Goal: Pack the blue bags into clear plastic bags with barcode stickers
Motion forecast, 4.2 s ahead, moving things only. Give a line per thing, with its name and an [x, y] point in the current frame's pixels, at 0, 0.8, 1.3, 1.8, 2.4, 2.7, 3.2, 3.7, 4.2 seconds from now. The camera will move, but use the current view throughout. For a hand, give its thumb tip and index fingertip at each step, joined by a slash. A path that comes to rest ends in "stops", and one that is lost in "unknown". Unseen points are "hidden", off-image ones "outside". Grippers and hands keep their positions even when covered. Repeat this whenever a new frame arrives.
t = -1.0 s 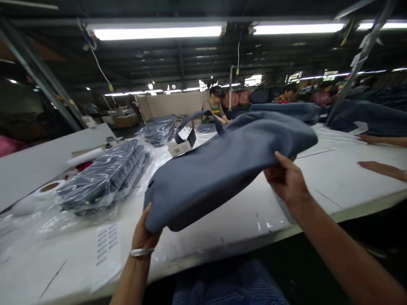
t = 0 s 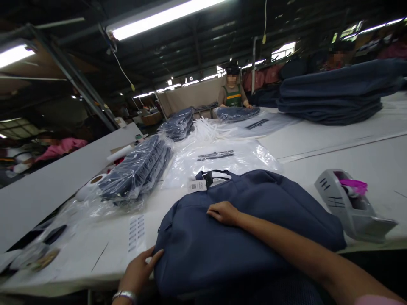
navy blue fabric bag: [245, 237] [251, 227] [255, 232] [256, 233] [253, 236] stops
white paper hang tag: [197, 186] [203, 187] [214, 192] [212, 194] [212, 207] [209, 200] [202, 189] hidden hidden
left hand: [160, 249]/[159, 245] [198, 189]/[199, 182] [214, 217]/[219, 214] [216, 186]/[210, 167] [213, 217]/[211, 198] [207, 207]/[210, 195] [202, 190]/[201, 187] [220, 187]/[220, 185] [211, 206]/[219, 203]
right hand: [209, 213]/[209, 215] [225, 183]/[220, 184] [233, 180]/[228, 183] [230, 181]/[227, 190] [234, 178]/[229, 181] [237, 177]/[232, 178] [226, 186]/[222, 187] [220, 192]/[218, 193] [220, 189]/[218, 190]

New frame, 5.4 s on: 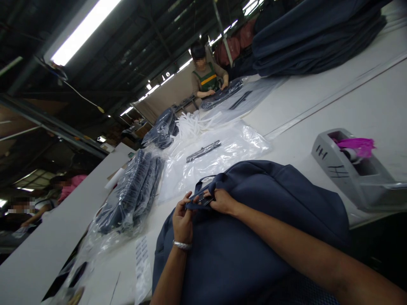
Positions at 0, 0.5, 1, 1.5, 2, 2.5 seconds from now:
navy blue fabric bag: [248, 236] [249, 237] [250, 236] [251, 234] [244, 236] [235, 246]
left hand: [193, 205]/[189, 202] [198, 198]/[185, 193] [205, 210]/[188, 195] [205, 222]/[189, 206] [206, 227]/[198, 207] [205, 232]/[205, 217]
right hand: [208, 203]/[201, 199] [212, 213]/[200, 208] [213, 206]/[204, 197] [210, 207]/[198, 196] [208, 203]/[207, 196] [231, 250]/[232, 226]

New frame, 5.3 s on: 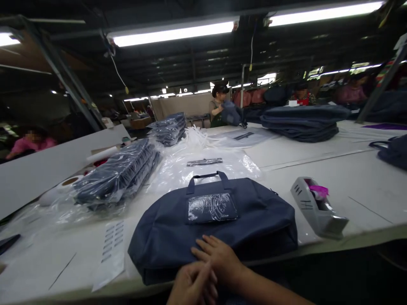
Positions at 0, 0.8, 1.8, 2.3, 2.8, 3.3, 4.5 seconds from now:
navy blue fabric bag: [215, 225] [216, 231] [214, 225] [222, 221] [219, 223] [218, 222] [222, 220]

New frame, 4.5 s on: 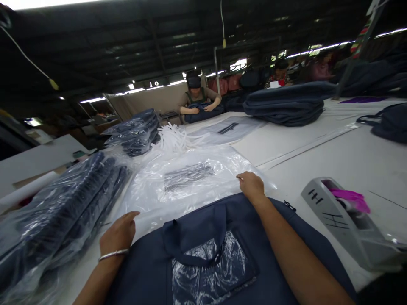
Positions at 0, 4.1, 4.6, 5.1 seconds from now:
navy blue fabric bag: [223, 258] outside [204, 304] outside
clear plastic bag: [191, 182] outside [203, 296] [201, 290]
left hand: [133, 220]/[140, 212] outside outside outside
right hand: [240, 180]/[236, 180] [353, 272]/[330, 254] [328, 238]/[314, 221] [336, 251]/[323, 238]

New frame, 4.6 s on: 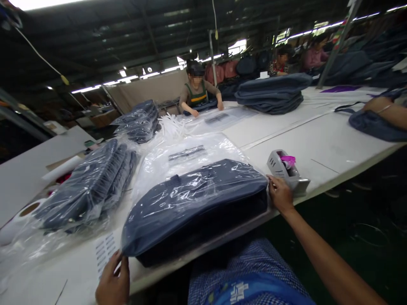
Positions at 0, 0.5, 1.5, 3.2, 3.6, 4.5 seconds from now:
navy blue fabric bag: [197, 210] [197, 210] [194, 210] [175, 176] [179, 192] [193, 198]
clear plastic bag: [197, 208] [196, 208] [195, 210] [178, 177] [183, 193] [193, 201]
left hand: [125, 253]/[121, 249] [139, 239]/[131, 223] [209, 233]/[213, 211] [175, 175]/[170, 172] [184, 202]/[184, 189] [193, 220]/[198, 203]
right hand: [270, 181]/[266, 175] [271, 186]/[269, 183] [238, 230]/[236, 232] [211, 165]/[211, 168] [228, 198]/[224, 200] [232, 236]/[227, 228]

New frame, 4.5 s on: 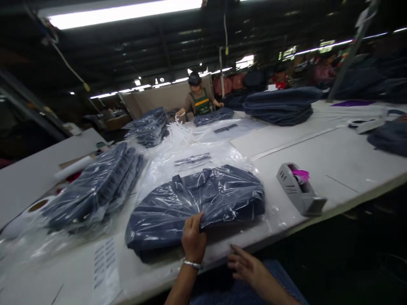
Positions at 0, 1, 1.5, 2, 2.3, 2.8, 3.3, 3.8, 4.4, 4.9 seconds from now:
navy blue fabric bag: [197, 208] [202, 207] [196, 201] [184, 209] [181, 211] [184, 211] [185, 208] [191, 203] stops
clear plastic bag: [197, 212] [202, 212] [194, 212] [184, 215] [182, 215] [186, 213] [193, 212] [193, 216] [189, 220] [193, 220]
left hand: [196, 232]/[202, 214] [124, 247]/[130, 239] unknown
right hand: [239, 256]/[233, 246] [185, 228]/[186, 228] [189, 219]/[188, 218] [210, 239]/[209, 235] [262, 210]/[271, 197] [273, 211]/[270, 200] [299, 242]/[297, 232] [255, 250]/[245, 238] [209, 261]/[193, 260] [210, 252]/[201, 240]

